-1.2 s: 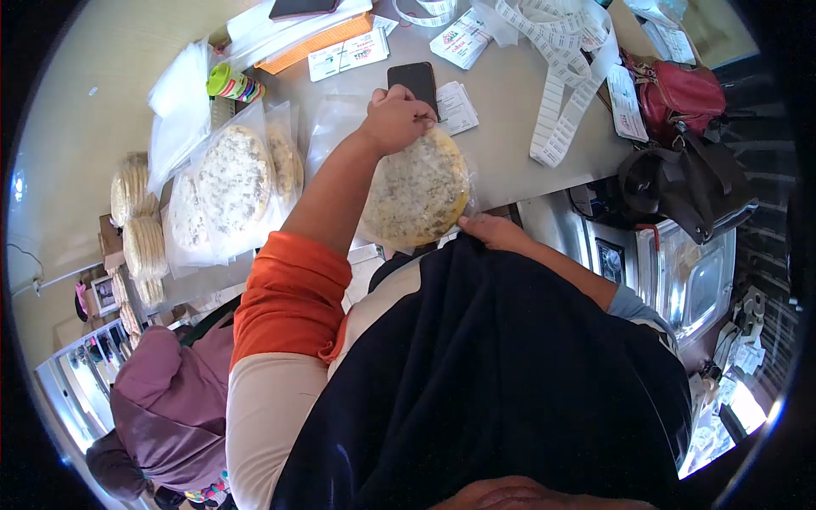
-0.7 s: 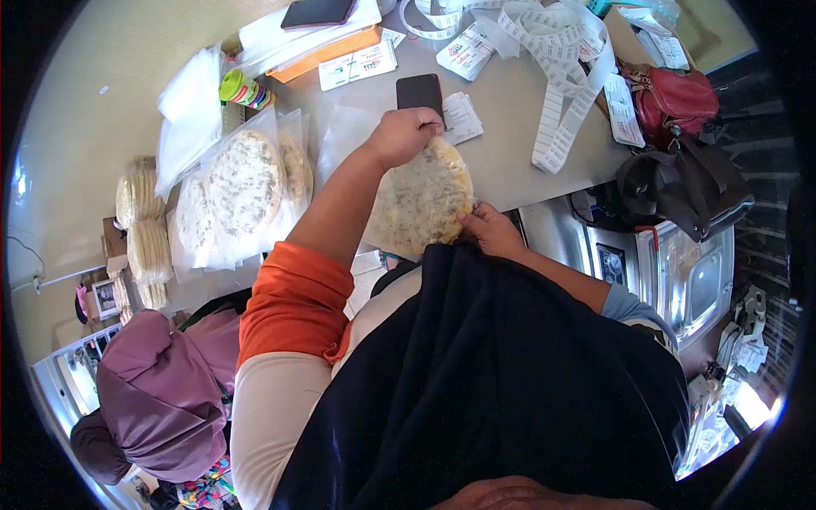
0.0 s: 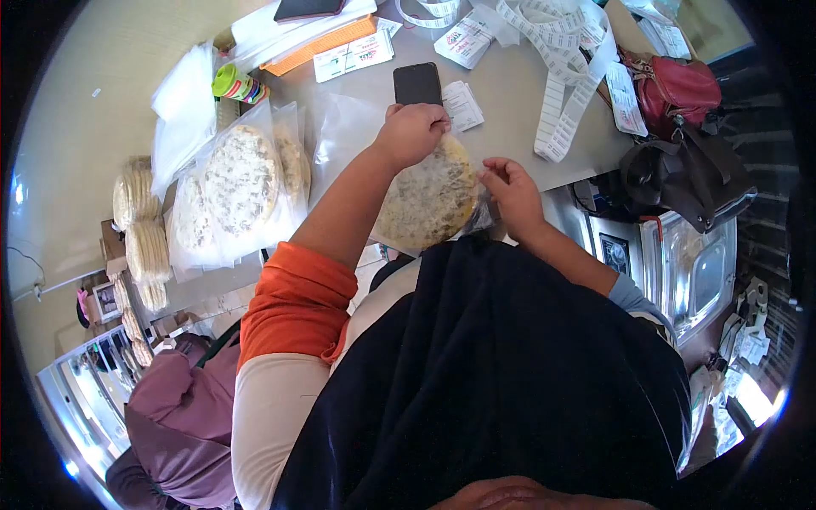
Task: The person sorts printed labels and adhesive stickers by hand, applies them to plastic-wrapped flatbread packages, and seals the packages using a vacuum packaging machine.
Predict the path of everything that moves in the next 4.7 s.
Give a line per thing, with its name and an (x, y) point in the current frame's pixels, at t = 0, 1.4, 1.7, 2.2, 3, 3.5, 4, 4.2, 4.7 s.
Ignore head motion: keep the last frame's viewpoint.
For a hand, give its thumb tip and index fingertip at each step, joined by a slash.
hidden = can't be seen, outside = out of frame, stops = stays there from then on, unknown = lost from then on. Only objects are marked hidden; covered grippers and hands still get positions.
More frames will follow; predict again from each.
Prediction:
round flatbread in clear plastic bag: (422, 193) (417, 181) (419, 178) (417, 177) (392, 168) (399, 163) (393, 166) (389, 167) (369, 154)
left hand: (444, 126)/(442, 127) (464, 160)/(469, 158) (442, 160)/(435, 145) (451, 181)/(438, 161) (427, 150)/(425, 140) (450, 209)/(446, 186) (438, 208)/(431, 186) (436, 205)/(426, 186) (410, 204)/(405, 194)
right hand: (480, 172)/(485, 165) (512, 167)/(512, 175) (493, 225)/(503, 223) (462, 213)/(473, 218) (446, 204)/(444, 173) (462, 208)/(477, 181) (466, 207)/(474, 171) (461, 196)/(465, 176) (436, 180)/(431, 175)

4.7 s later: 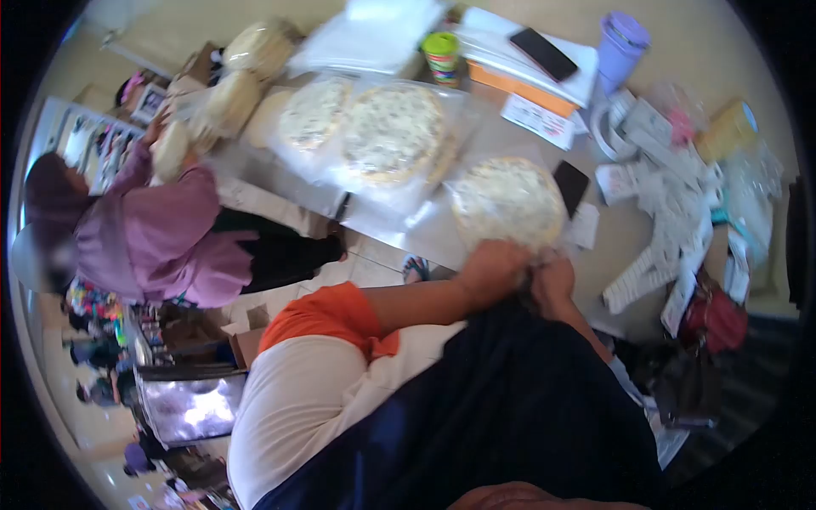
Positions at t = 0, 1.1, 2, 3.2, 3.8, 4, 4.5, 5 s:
round flatbread in clear plastic bag: (507, 207) (501, 214) (506, 219) (517, 245) (518, 247) (515, 244) (519, 238) (519, 234)
white printed paper label: (584, 226) (584, 226) (586, 232) (634, 306) (527, 269) (527, 256) (517, 253) (524, 237)
left hand: (516, 269)/(518, 259) (466, 282)/(462, 276) (485, 286)/(479, 265) (494, 295)/(493, 289) (493, 295)/(492, 288) (491, 302)/(481, 291) (462, 284)/(446, 284) (457, 285)/(441, 296)
right hand: (530, 262)/(528, 254) (583, 230)/(596, 228) (591, 232)/(608, 226) (638, 341)/(647, 340) (525, 297)/(532, 292) (522, 283)/(524, 281) (529, 279)/(524, 284) (506, 263)/(507, 255)

